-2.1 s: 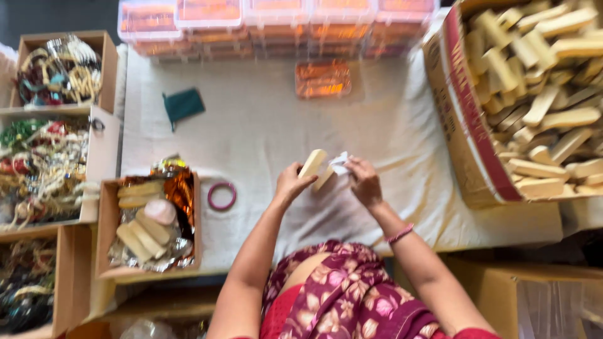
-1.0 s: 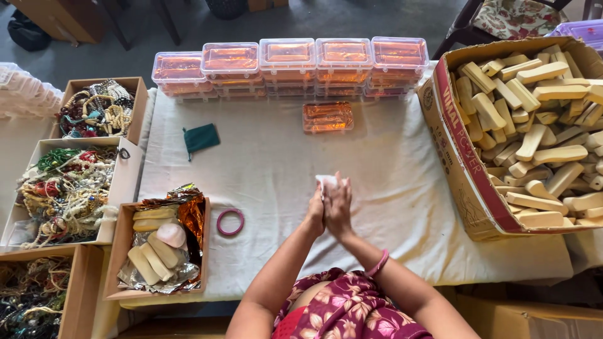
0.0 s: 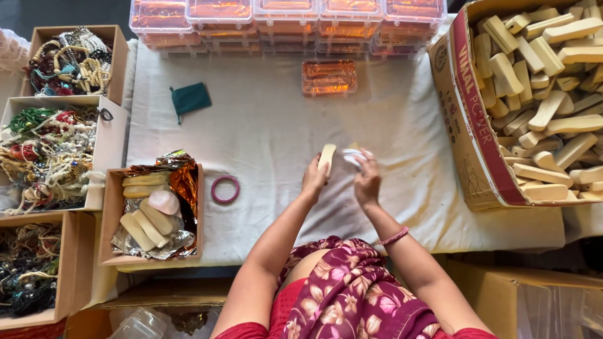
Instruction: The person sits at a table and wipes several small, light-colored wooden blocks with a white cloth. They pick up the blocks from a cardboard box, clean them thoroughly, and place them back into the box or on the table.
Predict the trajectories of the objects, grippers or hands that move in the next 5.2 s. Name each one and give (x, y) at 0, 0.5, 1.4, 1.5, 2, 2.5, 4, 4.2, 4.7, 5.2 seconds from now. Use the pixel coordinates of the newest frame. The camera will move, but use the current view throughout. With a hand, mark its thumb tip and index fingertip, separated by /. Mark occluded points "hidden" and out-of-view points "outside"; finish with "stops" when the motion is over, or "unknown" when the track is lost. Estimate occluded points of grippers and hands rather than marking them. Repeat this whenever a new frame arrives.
white cloth: (352, 157) (363, 139) (345, 161) (361, 149) (364, 146) (348, 165) (329, 154) (348, 158) (351, 170) (334, 169)
light wooden block: (326, 160) (346, 163) (340, 173) (350, 160) (348, 168) (331, 165) hidden (336, 157) stops
light wooden block: (356, 149) (356, 149) (356, 149) (356, 149) (356, 149) (348, 149) (342, 157) stops
left hand: (331, 164)/(320, 150) (337, 159)/(346, 162) (335, 153)/(346, 160) (348, 162)/(356, 162) (353, 172)/(353, 170) (325, 156)/(337, 156) (328, 167)/(326, 155) (329, 170)/(325, 155) (324, 155)/(322, 150) (328, 153)/(337, 150)
right hand: (361, 171)/(355, 155) (376, 135)/(364, 131) (353, 148)/(348, 144) (371, 136)/(358, 142) (368, 135)/(363, 137) (340, 168)/(352, 164) (336, 162)/(330, 148) (360, 160)/(353, 149) (336, 178)/(345, 168) (332, 146)/(336, 126)

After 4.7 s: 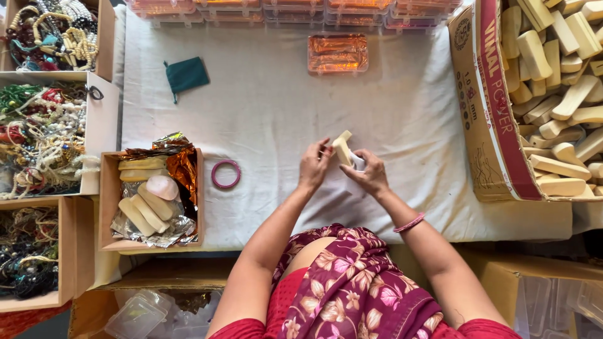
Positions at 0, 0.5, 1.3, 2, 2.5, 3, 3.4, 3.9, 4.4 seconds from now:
white cloth: (357, 162) (339, 161) (357, 133) (354, 154) (337, 123) (331, 141) (315, 150) (339, 122) (320, 138)
light wooden block: (342, 150) (341, 152) (340, 155) (335, 141) (335, 165) (331, 167) (318, 162) (327, 159) (330, 153)
left hand: (329, 146)/(327, 139) (334, 143)/(343, 139) (339, 141)/(344, 143) (333, 147)/(325, 134) (330, 140)/(339, 133) (333, 137)/(341, 134) (317, 133)/(321, 131) (332, 142)/(337, 142) (318, 133)/(333, 124)
right hand: (341, 171)/(350, 160) (338, 137)/(344, 115) (372, 116)/(360, 117) (363, 149)/(353, 138) (335, 127)/(350, 99) (343, 122)/(348, 107) (320, 146)/(314, 134) (344, 116)/(345, 104) (320, 147)/(321, 126)

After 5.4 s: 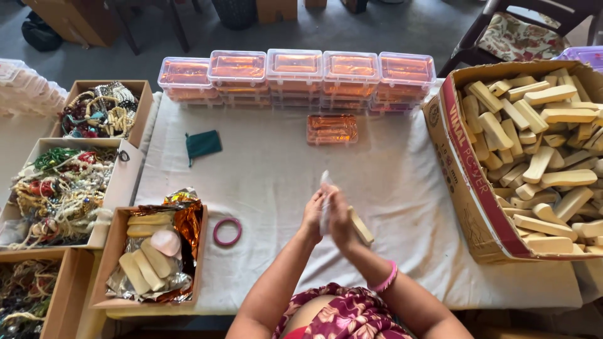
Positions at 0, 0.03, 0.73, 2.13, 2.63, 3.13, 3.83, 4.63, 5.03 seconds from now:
white cloth: (325, 202) (319, 202) (334, 188) (318, 198) (345, 203) (332, 207) (346, 193) (329, 197) (352, 212)
light wooden block: (331, 195) (331, 194) (330, 225) (328, 189) (323, 210) (326, 207) (331, 214) (326, 223) (327, 218)
light wooden block: (360, 225) (360, 225) (360, 225) (360, 225) (360, 225) (360, 225) (360, 225) (356, 208) (354, 203)
left hand: (329, 193)/(333, 186) (327, 192)/(332, 186) (330, 200)/(338, 197) (321, 192)/(326, 188) (323, 198)/(328, 197) (319, 194)/(328, 193) (332, 203)/(338, 200) (327, 202)/(339, 201) (324, 206)/(315, 197)
right hand: (341, 191)/(328, 185) (336, 196)/(323, 188) (339, 197)/(339, 184) (320, 212)/(318, 198) (341, 203)/(347, 196) (335, 213)/(334, 196) (351, 185)/(348, 190) (323, 206)/(322, 194) (343, 218)/(362, 198)

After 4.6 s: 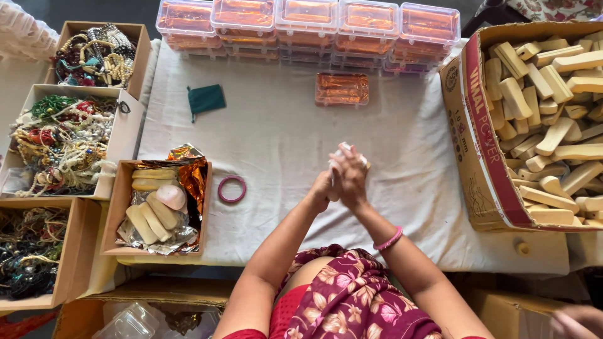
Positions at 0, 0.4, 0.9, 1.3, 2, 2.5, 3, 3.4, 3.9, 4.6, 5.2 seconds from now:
white cloth: (339, 158) (359, 175) (344, 158) (341, 159) (339, 145) (340, 148) (330, 151) (354, 137) (336, 155) (341, 171) (338, 175)
light wooden block: (334, 186) (334, 180) (335, 195) (335, 195) (335, 195) (335, 195) (335, 195) (335, 195) (335, 195) (335, 195) (331, 158)
light wooden block: (365, 172) (365, 166) hidden hidden (338, 175) (340, 173) (341, 171) (343, 170) (335, 179) (328, 168) (322, 169)
left hand: (336, 163)/(347, 163) (330, 168)/(321, 158) (336, 160)/(351, 157) (331, 158)/(345, 152) (340, 152)/(347, 144) (340, 150)/(348, 142) (327, 147)/(339, 141) (346, 153)/(350, 144) (336, 152)/(345, 153) (330, 156)/(332, 151) (321, 150)/(329, 147)
right hand: (332, 167)/(331, 155) (350, 181)/(371, 161) (332, 161)/(339, 139) (325, 170)/(330, 151) (351, 140)/(348, 132) (342, 148)/(354, 129) (325, 165)/(335, 141) (368, 132)/(361, 132) (342, 147)/(341, 147) (342, 169)/(352, 164) (339, 177)/(337, 162)

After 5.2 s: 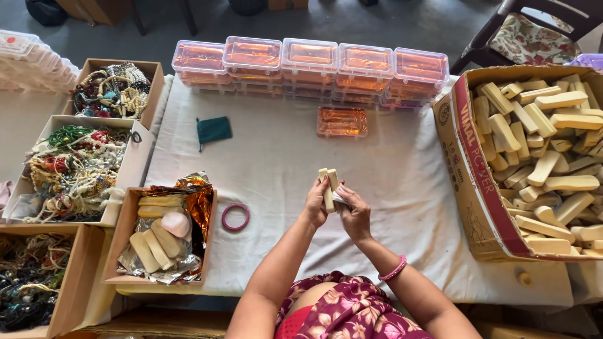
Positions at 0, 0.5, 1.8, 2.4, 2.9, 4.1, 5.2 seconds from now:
white cloth: (340, 199) (345, 175) (346, 186) (339, 204) (346, 183) (334, 213) (357, 192)
light wooden block: (334, 183) hidden (350, 211) (347, 191) hidden hidden hidden
light wooden block: (326, 191) (333, 204) (344, 207) (324, 201) hidden hidden (343, 212)
left hand: (324, 176)/(331, 173) (333, 175)/(347, 171) (351, 194)/(355, 204) (328, 191)/(313, 183) (341, 187)/(353, 184) (352, 210)/(356, 197) (348, 197)/(353, 195)
right hand: (341, 201)/(340, 187) (328, 187)/(333, 164) (356, 173)/(345, 180) (340, 207)/(346, 186) (341, 187)/(346, 176) (336, 195)/(336, 186) (355, 186)/(363, 173)

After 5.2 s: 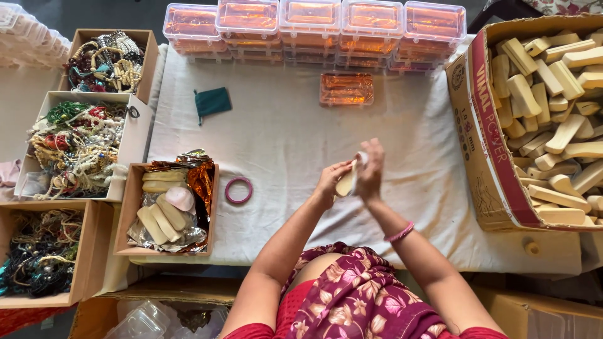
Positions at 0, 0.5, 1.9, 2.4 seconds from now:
white cloth: (361, 162) (347, 178) (343, 162) (391, 163)
light wooden block: hidden hidden (367, 202) (360, 180)
light wooden block: (346, 182) hidden hidden (331, 177)
left hand: (351, 167)/(356, 165) (348, 167)/(354, 164) (343, 167)/(351, 162) (334, 171)/(332, 162)
right hand: (358, 156)/(367, 141) (359, 159)/(360, 158) (346, 166)/(354, 149) (358, 187)/(366, 170)

